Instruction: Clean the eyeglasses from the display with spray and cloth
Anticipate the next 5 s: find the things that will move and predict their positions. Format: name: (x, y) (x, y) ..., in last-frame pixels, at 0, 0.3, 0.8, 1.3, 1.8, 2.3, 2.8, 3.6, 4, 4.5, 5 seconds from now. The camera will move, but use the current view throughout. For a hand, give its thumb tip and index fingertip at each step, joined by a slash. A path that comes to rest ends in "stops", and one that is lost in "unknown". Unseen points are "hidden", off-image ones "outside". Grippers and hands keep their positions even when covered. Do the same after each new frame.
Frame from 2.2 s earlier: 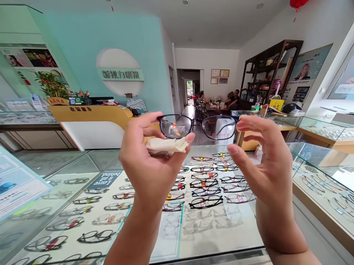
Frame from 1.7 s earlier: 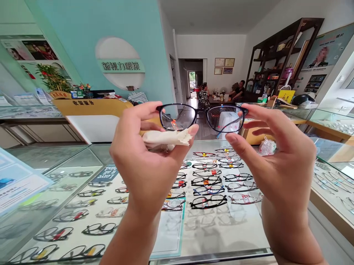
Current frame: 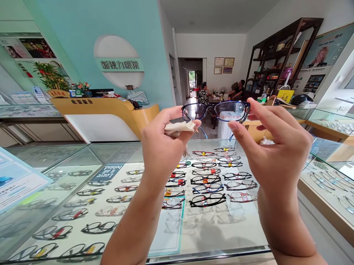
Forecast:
dark blue-framed eyeglasses: (215, 112) (211, 111) (205, 112) (205, 108) (202, 107) (202, 110) (200, 108) (205, 112) (207, 111) (204, 111) (204, 111)
left hand: (198, 123)/(188, 111) (199, 121)/(184, 112) (196, 121)/(178, 108) (197, 121)/(180, 102) (196, 120)/(175, 100) (201, 124)/(171, 104) (196, 118)/(174, 104) (201, 123)/(170, 101) (205, 126)/(175, 102) (200, 122)/(172, 107) (195, 116)/(176, 101)
right hand: (236, 124)/(243, 100) (233, 123)/(237, 103) (226, 123)/(227, 111) (227, 121)/(235, 96) (224, 124)/(233, 96) (217, 126)/(226, 99) (223, 123)/(227, 98) (242, 109)/(229, 100) (243, 107)/(230, 100) (238, 109)/(225, 106) (239, 109)/(227, 107)

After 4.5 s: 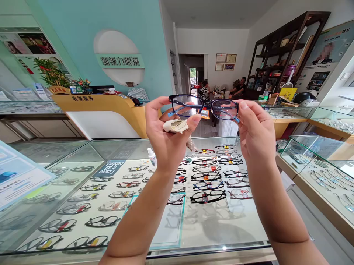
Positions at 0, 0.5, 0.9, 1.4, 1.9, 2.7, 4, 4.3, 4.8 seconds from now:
dark blue-framed eyeglasses: (206, 107) (205, 108) (212, 106) (216, 113) (241, 90) (229, 161) (230, 164) stops
beige cleaning cloth: (176, 127) (177, 123) (187, 138) (191, 150) (188, 141) (183, 139) (185, 136) (185, 137) (190, 140)
left hand: (201, 118)/(173, 103) (196, 113)/(177, 97) (195, 106)/(192, 111) (202, 112)/(212, 119) (196, 106)/(199, 114) (194, 99)/(196, 116) (185, 104)/(198, 117) (187, 103)/(198, 116) (201, 111)/(198, 116)
right hand: (241, 105)/(227, 102) (241, 106)/(229, 103) (224, 116)/(217, 108) (214, 127)/(208, 121) (229, 119)/(228, 118) (236, 164)/(235, 161) (238, 165)/(235, 168) (234, 159)/(233, 162) (236, 154)/(233, 157)

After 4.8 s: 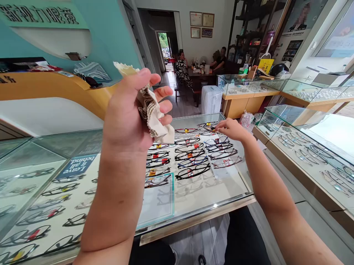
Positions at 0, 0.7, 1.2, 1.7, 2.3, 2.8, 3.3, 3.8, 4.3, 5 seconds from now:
beige cleaning cloth: (153, 114) (173, 137) (172, 136) (177, 138) (174, 143) (182, 144) (168, 142) (168, 144) (167, 145) (170, 145)
round black-framed eyeglasses: (207, 125) (207, 125) (208, 125) (189, 125) (183, 131) (192, 134) (192, 136) (195, 134) (196, 132) (198, 129)
left hand: (157, 69)/(159, 81) (181, 135)/(177, 140) (179, 134)/(174, 140) (187, 136)/(183, 137) (180, 138)/(181, 136) (185, 141)/(188, 139) (172, 126)/(166, 129) (167, 123)/(171, 120) (164, 124)/(170, 117) (174, 129)/(170, 126)
right hand: (217, 129)/(214, 133) (217, 130)/(212, 132) (217, 137)/(212, 128) (195, 137)/(192, 127) (189, 133)/(188, 138) (194, 131)/(195, 134) (194, 137)/(198, 138) (197, 133)/(200, 134) (196, 132)/(200, 135) (200, 128)/(202, 131)

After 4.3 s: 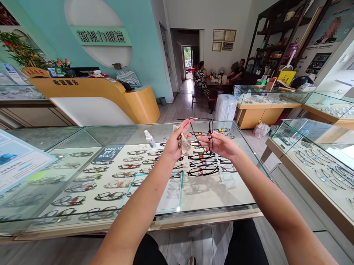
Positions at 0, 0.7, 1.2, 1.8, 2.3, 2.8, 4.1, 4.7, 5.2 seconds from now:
beige cleaning cloth: (184, 143) (187, 143) (180, 141) (160, 138) (164, 136) (183, 144) (184, 139) (190, 142) (159, 134)
round black-framed eyeglasses: (210, 135) (212, 133) (227, 122) (230, 120) (229, 120) (226, 124) (203, 140) (209, 134) (216, 129)
small white spray bottle: (150, 139) (150, 139) (150, 139) (150, 139) (149, 127) (188, 134) (191, 137) (196, 141) (149, 124)
left hand: (184, 125)/(189, 120) (192, 130)/(188, 127) (177, 127)/(171, 123) (155, 129)/(148, 130) (159, 122)/(156, 124) (187, 126)/(191, 131) (193, 133)/(190, 144) (201, 140)/(195, 146) (155, 125)/(152, 125)
right hand: (210, 135)/(213, 138) (214, 131)/(215, 134) (229, 120)/(229, 122) (231, 119)/(232, 121) (229, 121)/(232, 122) (226, 124)/(230, 126) (205, 141)/(208, 142) (211, 134)/(213, 137) (218, 128)/(221, 131)

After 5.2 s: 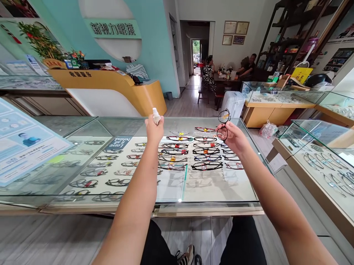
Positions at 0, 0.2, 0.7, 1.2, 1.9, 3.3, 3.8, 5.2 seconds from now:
beige cleaning cloth: (166, 127) (158, 124) (160, 128) (174, 132) (203, 140) (209, 138) (205, 138) (207, 148)
round black-framed eyeglasses: (223, 125) (224, 125) (224, 125) (224, 124) (216, 132) (222, 128) (225, 125) (226, 127)
small white spray bottle: (157, 117) (155, 123) (156, 127) (158, 128) (162, 129) stops
left hand: (162, 118)/(159, 118) (161, 124)/(159, 124) (164, 130)/(159, 130) unknown
right hand: (225, 124)/(227, 128) (226, 124)/(228, 128) (225, 124)/(228, 128) (227, 123)/(229, 128) (218, 131)/(220, 135) (223, 128)/(226, 130) (226, 124)/(228, 128) (229, 126)/(231, 129)

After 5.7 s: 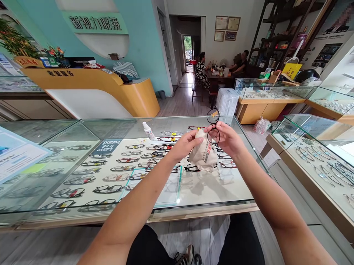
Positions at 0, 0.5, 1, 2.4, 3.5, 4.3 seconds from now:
beige cleaning cloth: (204, 153) (204, 148) (206, 151) (204, 149) (199, 150) (194, 140)
round black-framed eyeglasses: (213, 126) (209, 127) (209, 129) (206, 129) (205, 131) (198, 131)
left hand: (206, 138)/(204, 140) (204, 138)/(202, 146) (210, 138)/(206, 144) (212, 145)/(208, 144) (202, 132)/(204, 136) (188, 123)/(193, 136)
right hand: (215, 125)/(217, 130) (209, 128)/(212, 130) (210, 129)/(211, 132) (209, 132)/(210, 134) (205, 133)/(207, 137) (203, 137)/(206, 140)

